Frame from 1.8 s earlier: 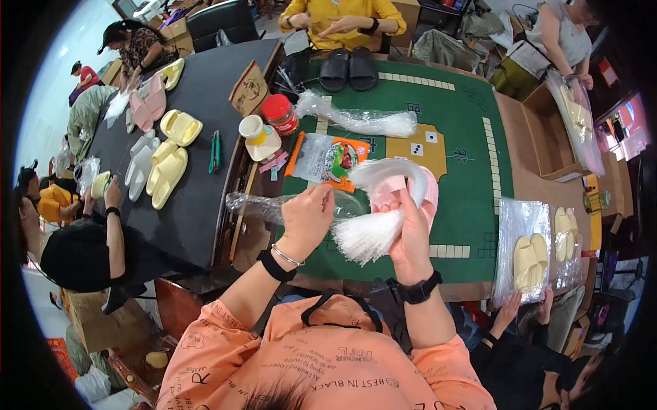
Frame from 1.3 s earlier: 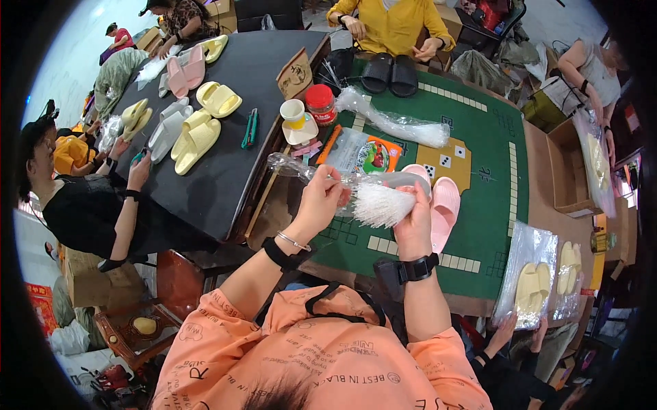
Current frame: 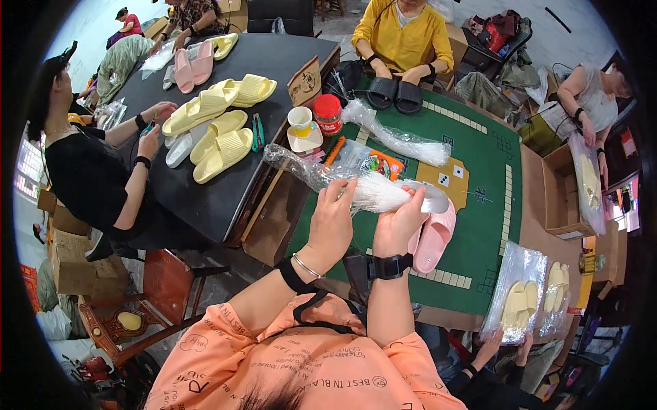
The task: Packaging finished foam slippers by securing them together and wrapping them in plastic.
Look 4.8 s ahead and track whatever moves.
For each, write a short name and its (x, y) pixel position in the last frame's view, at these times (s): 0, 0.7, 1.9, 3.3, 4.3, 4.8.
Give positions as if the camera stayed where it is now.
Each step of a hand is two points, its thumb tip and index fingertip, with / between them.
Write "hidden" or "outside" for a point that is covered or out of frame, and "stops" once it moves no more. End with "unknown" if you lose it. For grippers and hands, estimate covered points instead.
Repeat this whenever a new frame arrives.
bundle of white plastic ties: (398, 196) (416, 200) (425, 197) (445, 197) (438, 187) (445, 183)
long clear plastic bag: (303, 169) (317, 169) (337, 163) (361, 109) (357, 96) (371, 97)
left hand: (343, 210)/(354, 181) (351, 197)/(359, 159) (364, 207)/(377, 162) (390, 205)/(388, 198) (397, 176)/(389, 174) (395, 174)/(400, 182)
right hand: (425, 189)/(419, 186) (435, 188)/(427, 192) (431, 180)/(431, 184) (471, 200)/(458, 196) (474, 193)/(454, 183) (490, 190)/(468, 180)

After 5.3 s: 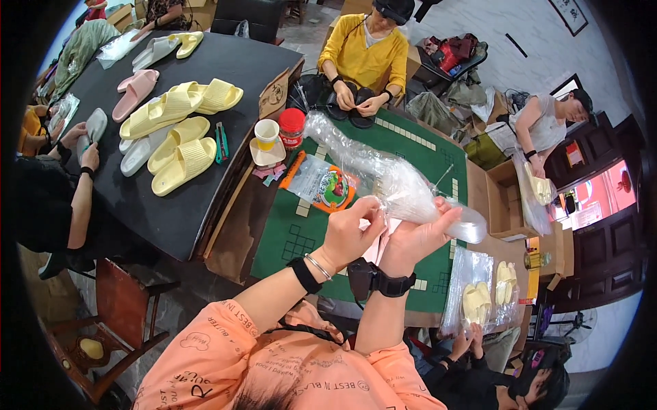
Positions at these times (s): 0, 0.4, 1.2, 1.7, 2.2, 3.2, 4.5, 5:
bundle of white plastic ties: (429, 210) (434, 220) (416, 197) (327, 224) (333, 222) (336, 218) (418, 188) (379, 196)
long clear plastic bag: (370, 166) (385, 194) (378, 214) (319, 260) (320, 254) (329, 248) (402, 200) (363, 204)
left hand: (377, 214)/(372, 206) (379, 208)/(374, 208) (372, 224)/(367, 225) (343, 202)/(349, 214) (348, 214)/(356, 218) (351, 206)/(362, 210) (368, 217)/(390, 195) (365, 223)/(379, 195)
right hand: (462, 211)/(446, 210) (422, 207)/(416, 216) (383, 228)/(373, 217) (329, 242)/(333, 240) (354, 256)/(352, 250) (355, 277)/(350, 262) (366, 218)/(380, 200) (338, 226)/(340, 209)

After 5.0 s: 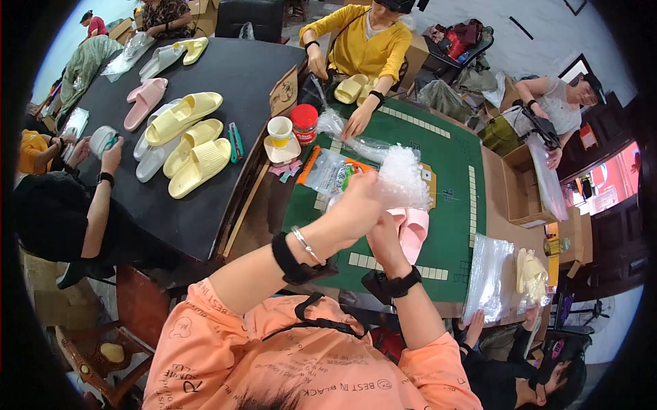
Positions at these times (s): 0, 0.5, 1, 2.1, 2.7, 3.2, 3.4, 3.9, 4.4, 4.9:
bundle of white plastic ties: (395, 184) (351, 212) (300, 233) (300, 239) stops
long clear plastic bag: (380, 193) (337, 213) (281, 223) (289, 231) stops
pink foam slipper: (391, 220) (391, 220) (391, 220) (391, 220) (391, 220) (391, 220) (391, 220) (388, 219) (367, 239) (358, 242)
pink foam slipper: (414, 233) (414, 233) (414, 233) (414, 233) (414, 233) (414, 233) (414, 233) (413, 228) (391, 251) (392, 250)
thin plastic tie: hidden hidden hidden (367, 234) (354, 238) (426, 246) (399, 258) (358, 228) hidden hidden
left hand: (383, 211)/(396, 183) (306, 222)/(320, 202) (297, 245)/(306, 226) (322, 243)/(346, 227) (316, 242)/(319, 219) (320, 243)/(326, 221) (391, 261)/(390, 264) (366, 232)/(374, 237) (365, 267)/(367, 274) (357, 260)/(360, 265)
right hand: (357, 217)/(358, 201) (350, 216)/(346, 204) (372, 254)/(372, 254) (406, 226)/(401, 227) (362, 241)/(362, 234) (434, 252)/(432, 251) (412, 265)/(410, 262) (402, 245)/(406, 241) (372, 251)/(376, 260) (386, 269)/(385, 255)

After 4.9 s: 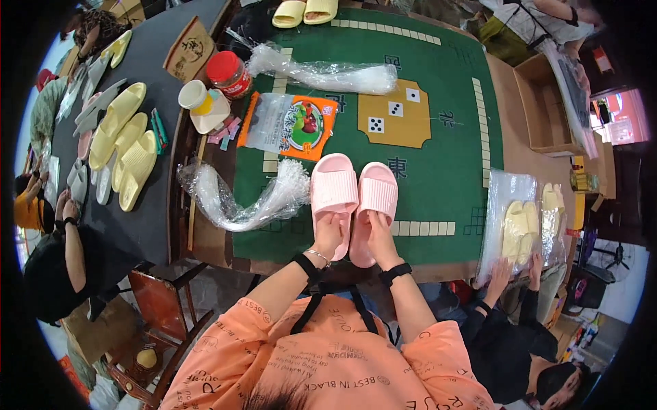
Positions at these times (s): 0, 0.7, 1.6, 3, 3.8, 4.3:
thin plastic tie: hidden hidden hidden (357, 167) (360, 162) (384, 171)
left hand: (337, 220)/(343, 224) (344, 205)/(348, 206) (342, 197)/(343, 197) (347, 186)/(346, 185) (342, 174)/(335, 158) (361, 165)/(361, 160)
right hand: (373, 229)/(370, 210) (375, 203)/(371, 205) (373, 217)/(378, 216) (360, 175)/(348, 166) (369, 153)/(361, 158) (407, 172)/(412, 174)

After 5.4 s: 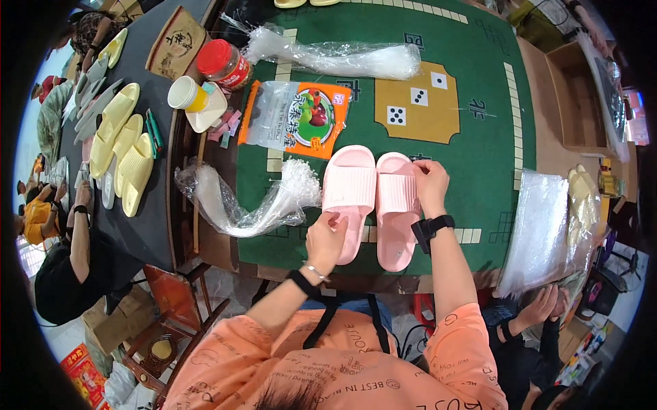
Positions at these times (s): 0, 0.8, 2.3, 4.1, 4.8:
pink foam slipper: (347, 200) (343, 205) (311, 210) (349, 239) (349, 239)
thin plastic tie: (395, 172) (372, 185) (380, 177) (381, 190) (382, 191)
left hand: (344, 218)/(337, 216) (351, 210)/(356, 207) (370, 188)/(372, 176) (379, 191)/(376, 190) (376, 195)/(378, 194)
right hand: (416, 167)/(418, 166) (375, 179)/(377, 180) (382, 179)/(380, 182) (385, 190)/(382, 194) (388, 187)/(384, 188)

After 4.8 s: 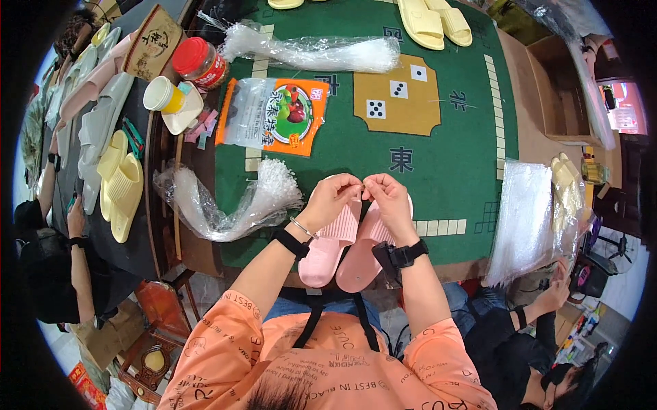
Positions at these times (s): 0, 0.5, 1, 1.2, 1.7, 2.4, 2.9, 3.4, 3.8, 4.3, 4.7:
pink foam slipper: (331, 236) (331, 236) (331, 236) (331, 236) (332, 234) (418, 199) (433, 210) (368, 273) stops
pink foam slipper: (370, 244) (370, 244) (370, 244) (370, 244) (374, 243) (463, 219) (476, 232) (436, 258) stops
pair of yellow foam slippers: (120, 187) (120, 187) (120, 187) (120, 187) (120, 187) (120, 187) (120, 187) (93, 213) (104, 204) (71, 274) (202, 272)
left hand: (356, 190)/(359, 189) (356, 187)/(360, 187) (357, 191)/(358, 191) (357, 191)/(358, 191) (339, 198)/(342, 178) (261, 231)/(245, 205) (182, 224)/(172, 209) (128, 206)/(112, 195) (130, 189)/(128, 177) (113, 233)/(112, 225) (228, 204)/(248, 196)
right hand: (368, 182)/(364, 183) (367, 185)/(365, 184) (367, 191)/(365, 193) (368, 190)/(366, 192) (396, 207)/(400, 206) (436, 198)/(437, 205) (416, 209)/(428, 204) (350, 226)/(349, 222) (338, 241)/(338, 235) (200, 292)/(188, 229) (247, 306)/(262, 240)

